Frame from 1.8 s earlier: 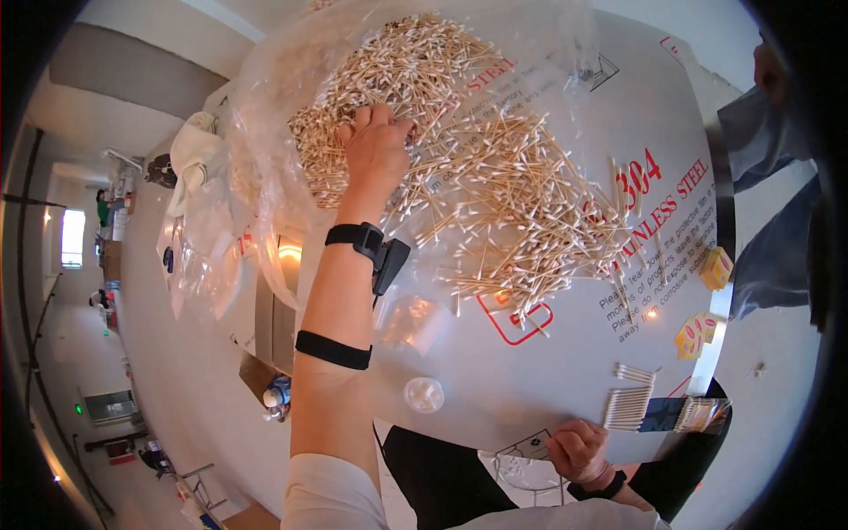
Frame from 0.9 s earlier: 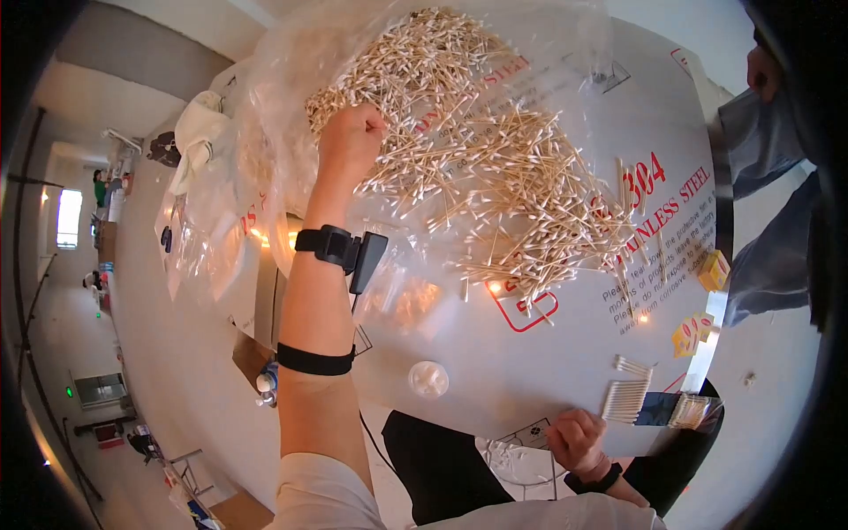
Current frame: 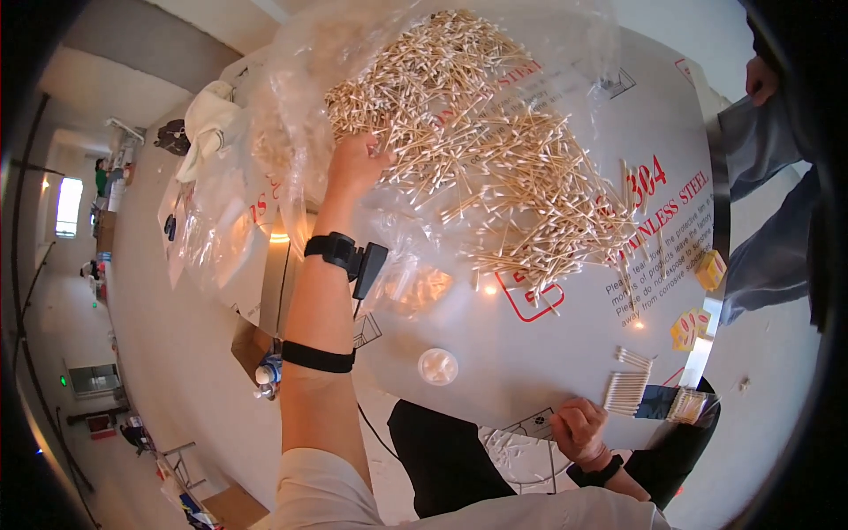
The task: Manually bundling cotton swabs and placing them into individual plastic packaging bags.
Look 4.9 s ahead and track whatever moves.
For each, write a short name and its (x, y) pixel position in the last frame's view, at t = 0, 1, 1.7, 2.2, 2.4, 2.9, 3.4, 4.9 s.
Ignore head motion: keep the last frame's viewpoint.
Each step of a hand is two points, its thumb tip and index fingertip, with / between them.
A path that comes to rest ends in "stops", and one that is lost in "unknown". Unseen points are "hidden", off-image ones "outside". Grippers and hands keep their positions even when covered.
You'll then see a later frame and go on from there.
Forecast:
large clear plastic bag: (398, 113) (405, 97) (423, 124) (433, 97) stops
heap of loose cotton swabs: (464, 132) (476, 130) (476, 130) (478, 121) (483, 120) (493, 143) stops
left hand: (386, 153)/(376, 151) (375, 135)/(377, 106) (385, 219)/(377, 191) (448, 161)/(453, 128) (437, 112)/(436, 84) (449, 397)/(436, 415) unknown
right hand: (553, 417)/(562, 417) (551, 409)/(560, 411) (565, 439)/(571, 441) (566, 422)/(578, 432) (565, 425)/(577, 434) (596, 437)/(601, 441) unknown

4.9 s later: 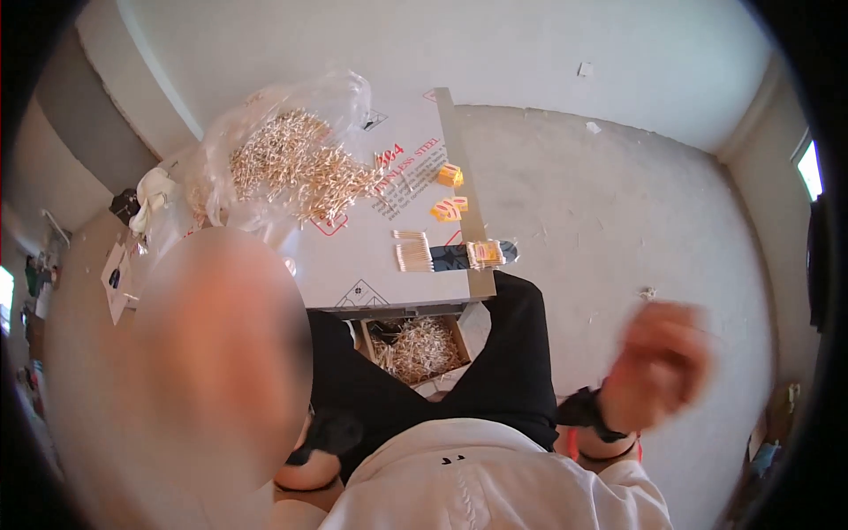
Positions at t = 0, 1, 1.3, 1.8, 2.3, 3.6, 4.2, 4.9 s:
left hand: (277, 313)/(245, 268) (396, 260)/(405, 250) (401, 265)/(405, 246) (424, 291)/(406, 254) stops
right hand: (638, 358)/(631, 336) (420, 296)/(413, 292) (422, 291)/(415, 286) (441, 289)/(441, 287) (436, 277)/(435, 272) (434, 278)/(433, 273) (435, 276)/(432, 265) (434, 273)/(432, 260)

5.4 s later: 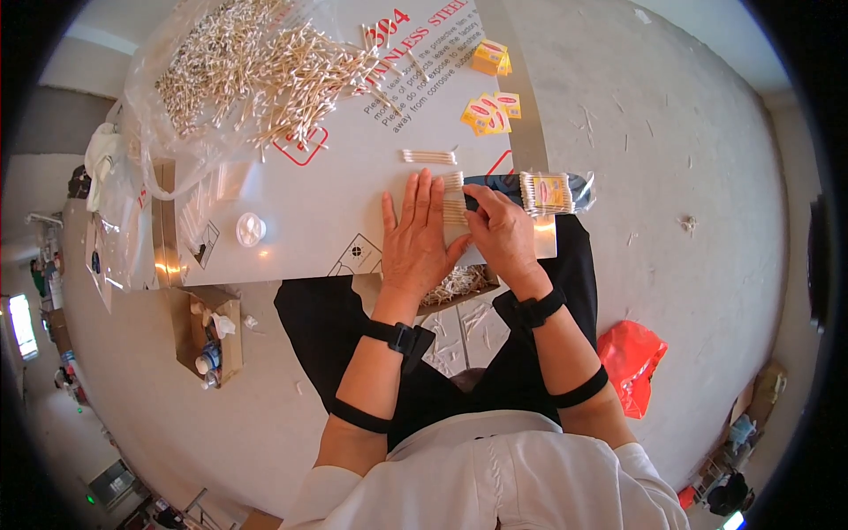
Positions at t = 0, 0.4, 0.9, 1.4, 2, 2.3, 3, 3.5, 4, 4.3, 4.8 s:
aligned row of cotton swabs: (452, 199) (452, 198) (453, 199) (453, 201) (454, 203) (457, 200) (520, 196) (509, 192) (520, 193) (536, 191) hidden
dark patterned plastic strip: (500, 185) (500, 185) (500, 185) (500, 185) (500, 185) (500, 185) (534, 187) (542, 184) (532, 188) (523, 185) (540, 187)
left hand: (466, 237)/(435, 179) (467, 236)/(435, 179) (468, 236)/(435, 178) (470, 236)/(434, 179) (464, 230)/(437, 179) (467, 229)/(439, 182) (525, 226)/(502, 173) (499, 185)/(465, 145) (511, 177)/(493, 144) (526, 172)/(509, 139) (524, 183)/(506, 148)
right hand: (472, 214)/(470, 193) (473, 210)/(469, 191) (473, 202)/(469, 182) (469, 190)/(464, 180) (473, 221)/(468, 184) (511, 203)/(522, 158) unknown

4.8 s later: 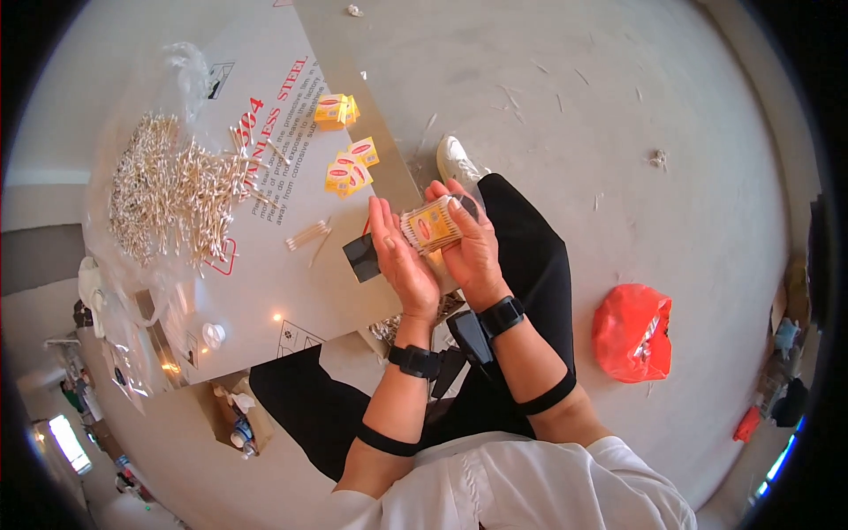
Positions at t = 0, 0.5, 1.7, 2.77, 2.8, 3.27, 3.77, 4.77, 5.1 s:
small clear swab packet with yellow label: (432, 224) (450, 216) (461, 212) (464, 258) (455, 266) (378, 292) (368, 291) (369, 277) (366, 281)
left hand: (383, 240)/(374, 199) (364, 235)/(388, 195) (470, 258)/(427, 215) (435, 273)/(450, 241) (431, 276)/(451, 247) (365, 302)/(365, 287) (365, 294)/(359, 287) (355, 276)/(357, 272) (362, 283)/(355, 279)
right hand: (452, 201)/(449, 182) (439, 207)/(440, 186) (456, 203)/(448, 185) (471, 222)/(445, 224) (458, 229)/(433, 233) (399, 297)/(391, 281) (381, 293)/(375, 282) (380, 269)/(378, 264) (378, 281)/(375, 274)

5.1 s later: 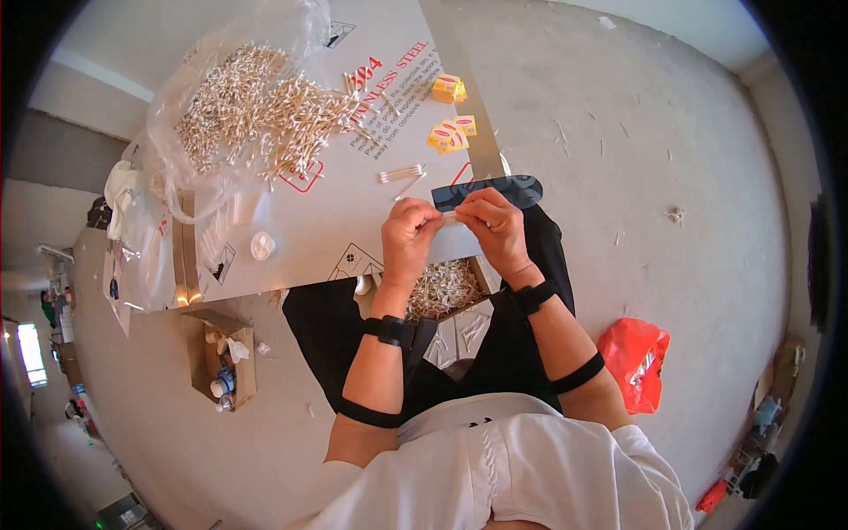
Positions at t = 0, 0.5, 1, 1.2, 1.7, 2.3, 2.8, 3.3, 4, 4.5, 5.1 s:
small clear swab packet with yellow label: (449, 219) (432, 225) (429, 224) (425, 224) (428, 226) (421, 227) (420, 224) (414, 223) (409, 223) (413, 219) (409, 212)
left hand: (442, 222)/(440, 215) (432, 261)/(433, 239) (431, 269)/(436, 230) (424, 265)/(434, 230) (420, 255)/(419, 243) (411, 253)/(410, 258) (395, 248)/(397, 251) (387, 243)/(389, 248) (381, 236)/(380, 242) (379, 235)/(380, 243) (386, 230)/(387, 234)
right hand: (460, 221)/(461, 212) (455, 259)/(456, 257) (455, 254)/(458, 253) (454, 253)/(457, 252) (444, 252)/(445, 252) (427, 260)/(428, 256) (417, 259)/(421, 252) (406, 255)/(413, 253) (398, 256)/(400, 238) (404, 251)/(410, 240) (404, 244)/(407, 233)

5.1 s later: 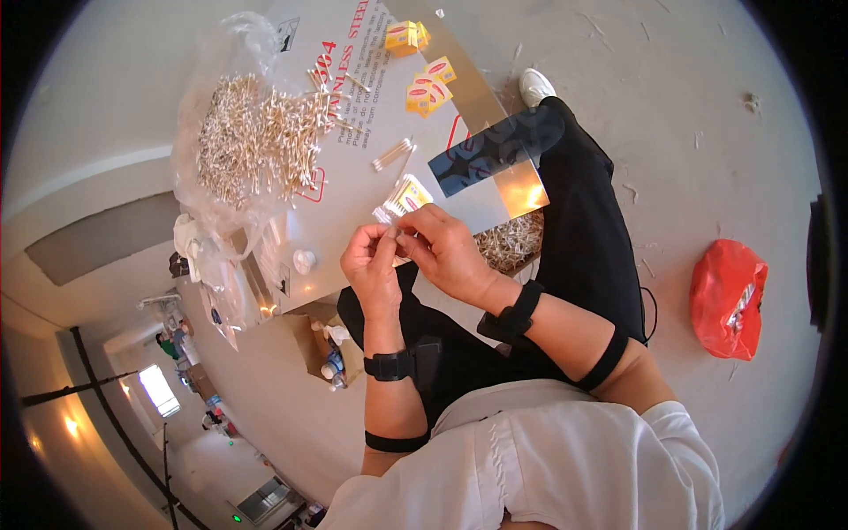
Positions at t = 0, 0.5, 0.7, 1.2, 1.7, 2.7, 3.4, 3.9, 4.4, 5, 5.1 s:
small clear swab packet with yellow label: (405, 200) (403, 190) (404, 189) (404, 187) (406, 188) (426, 187) (438, 202) (440, 198) (441, 198) (434, 207) (427, 206)
left hand: (389, 226)/(391, 229) (397, 205)/(404, 208) (397, 206)/(405, 208) (399, 205)/(406, 207) (402, 203)/(409, 208) (398, 208)/(397, 215) (412, 220)/(410, 216) (425, 221)/(422, 222) (429, 220)/(426, 222) (405, 225)/(404, 224) (398, 226)/(397, 225)
right hand: (408, 238)/(406, 226) (413, 208)/(418, 206) (411, 206)/(416, 210) (412, 203)/(414, 210) (415, 199)/(417, 209) (420, 212)/(427, 215) (481, 207)/(477, 203) (475, 211)/(473, 203) (476, 215)/(471, 202) (473, 220)/(466, 213) (468, 220)/(458, 212)

